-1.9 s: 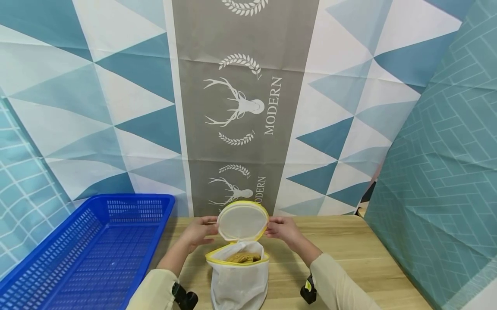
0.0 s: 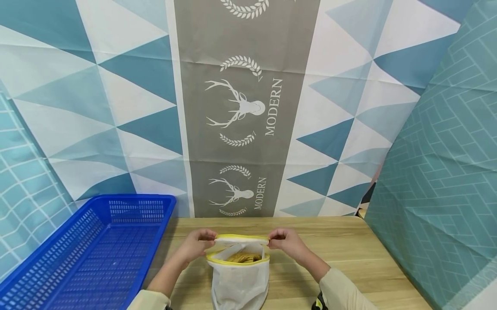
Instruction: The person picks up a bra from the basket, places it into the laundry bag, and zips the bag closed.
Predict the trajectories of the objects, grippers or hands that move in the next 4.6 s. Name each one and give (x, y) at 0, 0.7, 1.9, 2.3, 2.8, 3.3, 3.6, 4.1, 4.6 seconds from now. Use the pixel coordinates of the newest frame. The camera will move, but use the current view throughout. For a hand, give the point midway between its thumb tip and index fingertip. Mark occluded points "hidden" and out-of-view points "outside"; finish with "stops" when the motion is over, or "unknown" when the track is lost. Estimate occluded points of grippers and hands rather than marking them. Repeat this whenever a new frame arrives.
left hand: (210, 244) (208, 246) (212, 248) (212, 247) (210, 246) (211, 247) (209, 245) (211, 241) (223, 239)
right hand: (264, 243) (264, 251) (251, 238) (241, 241) (240, 244) (240, 238) (238, 239) (234, 246) (234, 246)

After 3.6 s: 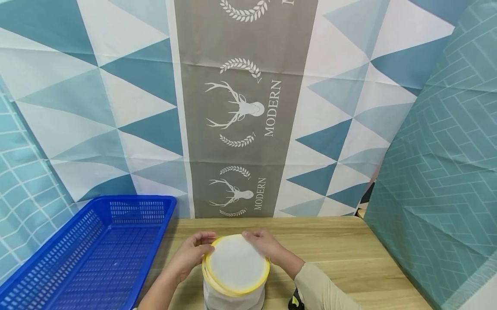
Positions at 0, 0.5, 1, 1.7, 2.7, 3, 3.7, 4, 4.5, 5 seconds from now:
left hand: (209, 245) (211, 241) (223, 238) (228, 239) (225, 239) (224, 237) (227, 235) (226, 235) stops

